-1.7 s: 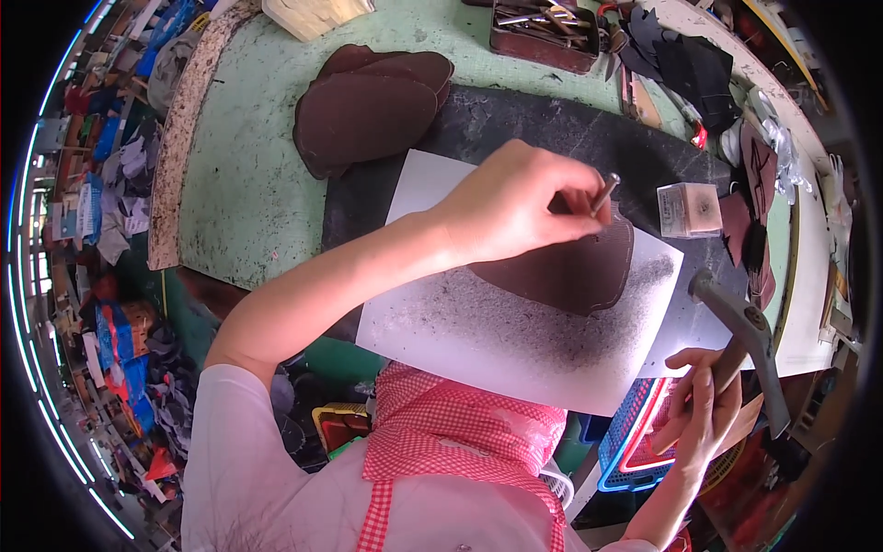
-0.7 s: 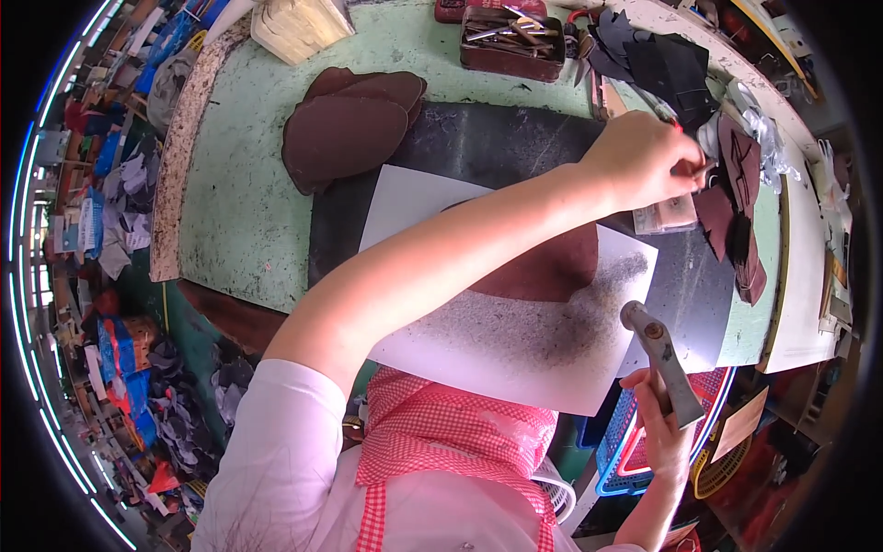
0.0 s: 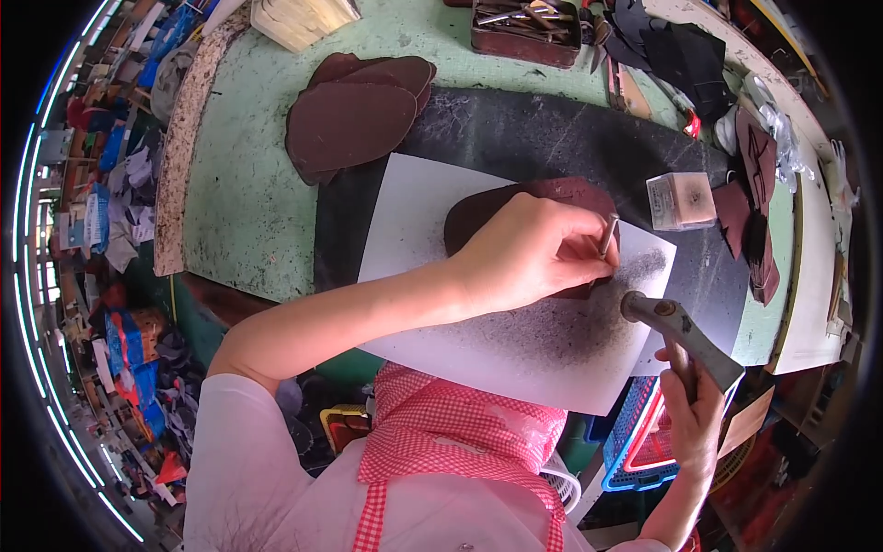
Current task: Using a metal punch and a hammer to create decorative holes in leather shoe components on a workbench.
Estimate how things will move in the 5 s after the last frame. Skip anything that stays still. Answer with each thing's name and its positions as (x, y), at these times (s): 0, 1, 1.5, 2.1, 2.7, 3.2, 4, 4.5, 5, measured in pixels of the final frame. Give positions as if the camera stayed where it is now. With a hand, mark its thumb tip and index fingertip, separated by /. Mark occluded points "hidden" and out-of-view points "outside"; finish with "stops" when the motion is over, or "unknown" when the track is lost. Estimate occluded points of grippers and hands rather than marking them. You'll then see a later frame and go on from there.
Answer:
metal hole punch: (607, 236) (615, 275) (604, 262) hidden hidden (274, 72) (602, 132) (714, 143) (525, 219)
hammer with wooden handle: (679, 335) (808, 355) (793, 340) (686, 325) (721, 284) (704, 341) (720, 284) (723, 287) (633, 354)
brown leather shoe piece: (531, 221) (531, 221) (531, 221) (531, 221) (531, 214) (359, 129) (516, 263) stops
left hand: (597, 275)/(603, 265) (592, 287)/(596, 279) (583, 285)/(592, 274) (565, 291)/(575, 279) (542, 185)/(501, 172) (350, 82)/(295, 100) (587, 156)/(576, 152) (709, 164)/(705, 157) (528, 266)/(541, 248)
right hand: (666, 375)/(668, 348) (739, 414)/(724, 363) (732, 406)/(722, 370) (658, 379)/(657, 359) (723, 316)/(740, 303) (419, 385)/(398, 337) (716, 312)/(732, 294) (726, 315)/(735, 298) (622, 387)/(627, 357)

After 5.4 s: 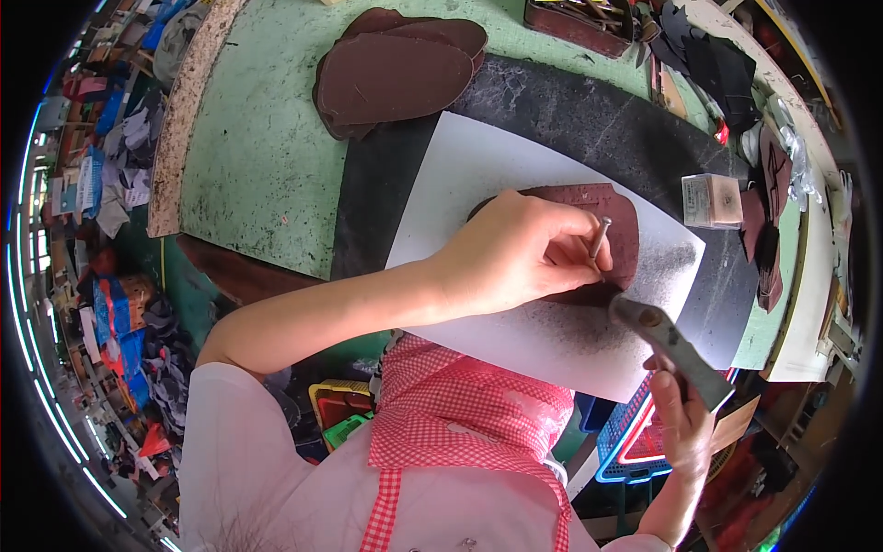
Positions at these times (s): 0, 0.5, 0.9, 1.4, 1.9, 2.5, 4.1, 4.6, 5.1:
metal hole punch: (599, 241) (609, 254) (611, 258) (614, 263) (600, 241) (590, 249) (583, 271) (567, 246) (561, 234)
hammer with wooden handle: (668, 345) (727, 344) (696, 360) (731, 357) (732, 355) (703, 346) (699, 320) (784, 339) (775, 336)
left hand: (585, 276)/(596, 267) (591, 281)/(595, 274) (589, 300)/(596, 293) (595, 288)/(603, 275) (592, 275)/(596, 267) (581, 282)/(588, 271) (547, 286)/(555, 273) (548, 280)/(558, 272) (542, 272)/(549, 261)
right hand: (656, 373)/(651, 363) (706, 389)/(709, 343) (657, 402)/(667, 382) (712, 403)/(707, 361) (709, 401)/(700, 362) (684, 389)/(675, 371) (692, 372)/(677, 362) (738, 408)/(703, 379) (726, 424)/(706, 400)

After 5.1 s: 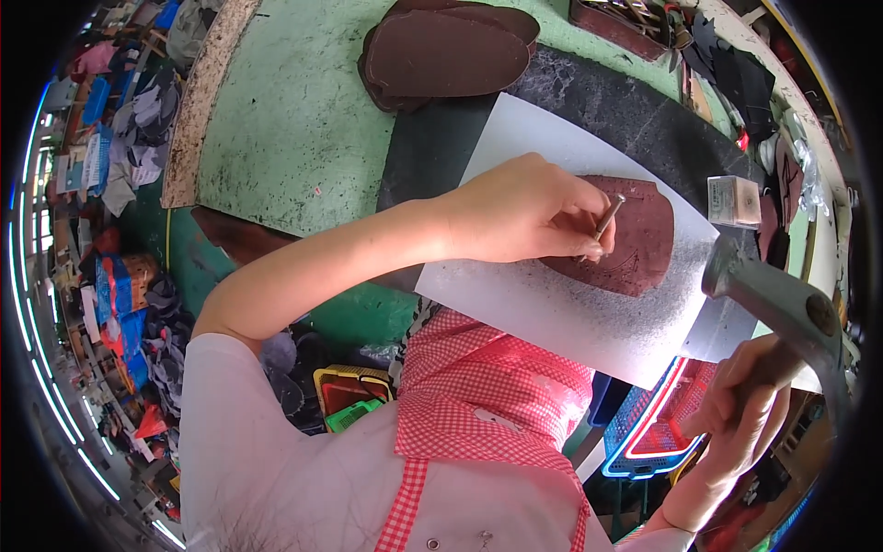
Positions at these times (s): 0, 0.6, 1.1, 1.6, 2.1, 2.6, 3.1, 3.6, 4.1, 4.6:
metal hole punch: (607, 218) (602, 229) (605, 247) (591, 214) (576, 181) (740, 195) (697, 231) (656, 257) (651, 250) (654, 246)
hammer with wooden handle: (797, 315) (790, 305) (801, 328) (705, 276) (734, 291) (753, 337) (729, 342) (754, 344) (794, 346) (749, 353)
left hand: (589, 254)/(595, 243) (581, 255)/(590, 246) (574, 265)/(581, 252) (553, 249)/(558, 239) (567, 225)/(571, 215) (734, 223)/(733, 211) (682, 265)/(688, 256) (640, 282)/(646, 276) stops
right hand: (758, 395)/(734, 379) (758, 389)/(725, 355) (713, 365)/(693, 361) (696, 336)/(677, 332) (721, 349)/(696, 314) (728, 373)/(738, 340) (714, 388)/(733, 345) (732, 396)/(748, 344) (761, 401)/(750, 359) (731, 401)/(731, 357)

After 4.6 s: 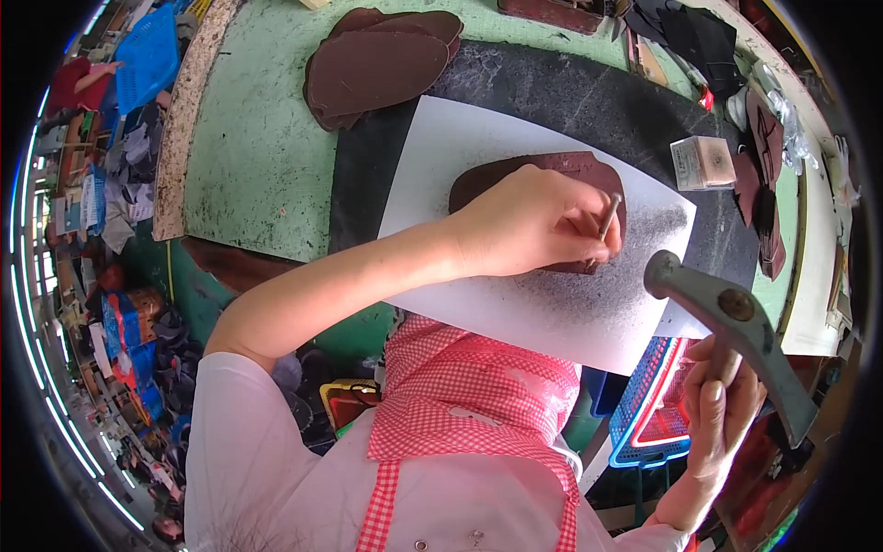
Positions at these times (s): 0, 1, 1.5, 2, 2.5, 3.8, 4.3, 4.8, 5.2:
metal hole punch: (607, 221) hidden hidden (579, 225) (582, 224) (565, 223) (575, 245) (625, 144) (727, 126)
hammer with wooden handle: (733, 324) (713, 318) (714, 299) (757, 327) (749, 316) (740, 299) (762, 329) (647, 295) (642, 298)
left hand: (597, 255)/(603, 249) (580, 271)/(590, 258) (575, 264)/(582, 254) (569, 255)/(576, 249) (570, 260)/(579, 249) (553, 251)/(557, 245) (550, 267)/(560, 258) (630, 176)/(629, 175) (721, 144)/(715, 138)
right hand: (714, 382)/(714, 331) (685, 374)/(680, 352) (702, 363)/(686, 342) (721, 392)/(704, 343) (722, 388)/(702, 358) (702, 381)/(689, 339) (707, 393)/(701, 363) (640, 336)/(637, 313) (636, 336)/(633, 328)

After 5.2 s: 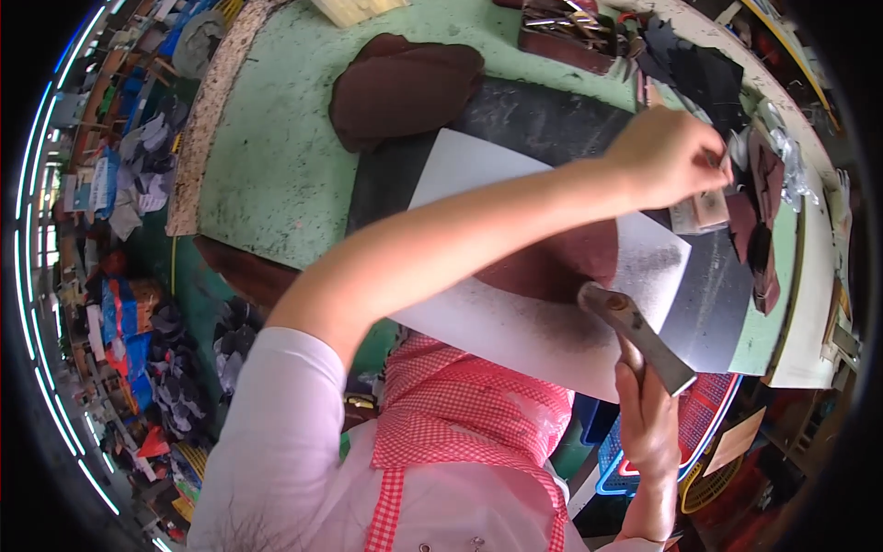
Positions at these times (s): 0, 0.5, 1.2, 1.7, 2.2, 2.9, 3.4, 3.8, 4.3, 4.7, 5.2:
metal hole punch: (722, 166) (552, 244) (562, 257) (545, 252) (546, 255) (534, 250) (525, 247) (521, 244) (515, 240) (507, 240) (508, 239)
hammer with wooden handle: (632, 328) (641, 323) (662, 331) (699, 337) (758, 356) (642, 318) (725, 335) (634, 326) (663, 317) (666, 307) (728, 298)
left hand: (714, 183)/(710, 178) (537, 276)/(548, 268) (540, 287)/(548, 277) (531, 289)/(541, 277) (528, 289)/(537, 275) (509, 286)/(519, 274) (509, 274)/(518, 271) (504, 293)/(513, 272) (497, 277)/(506, 265) (492, 274)/(500, 265) (485, 269)/(491, 260)
right hand: (624, 364)/(622, 357) (629, 356)/(628, 348) (637, 375)/(640, 352) (661, 386)/(659, 349) (680, 426)/(671, 385) (613, 371)/(628, 322) (617, 410)/(616, 394) (602, 371)/(609, 338) (629, 379)/(638, 335) (621, 383)/(618, 369) (693, 377)/(662, 355)

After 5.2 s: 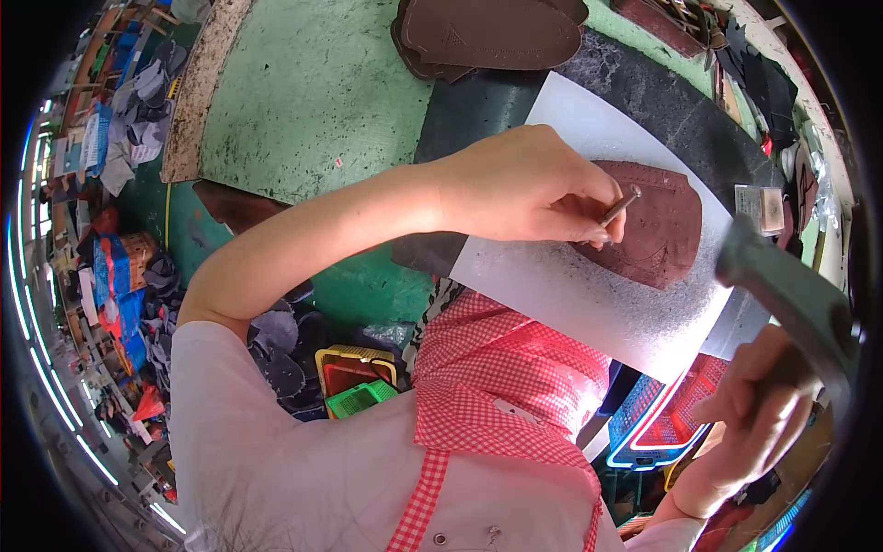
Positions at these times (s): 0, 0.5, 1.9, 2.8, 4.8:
metal hole punch: (618, 210) (600, 143) (788, 128) (705, 220) hidden
hammer with wooden handle: (806, 310) (758, 260) (737, 340) (738, 326) (767, 359)
left hand: (592, 238)/(595, 229) (599, 177)/(608, 173) (791, 161)/(791, 157) (704, 246)/(706, 241) (692, 284)/(704, 271)
right hand: (782, 373)/(741, 347) (729, 292)/(729, 264) (722, 357)/(725, 352) (727, 336)/(723, 332) (744, 369)/(741, 357)

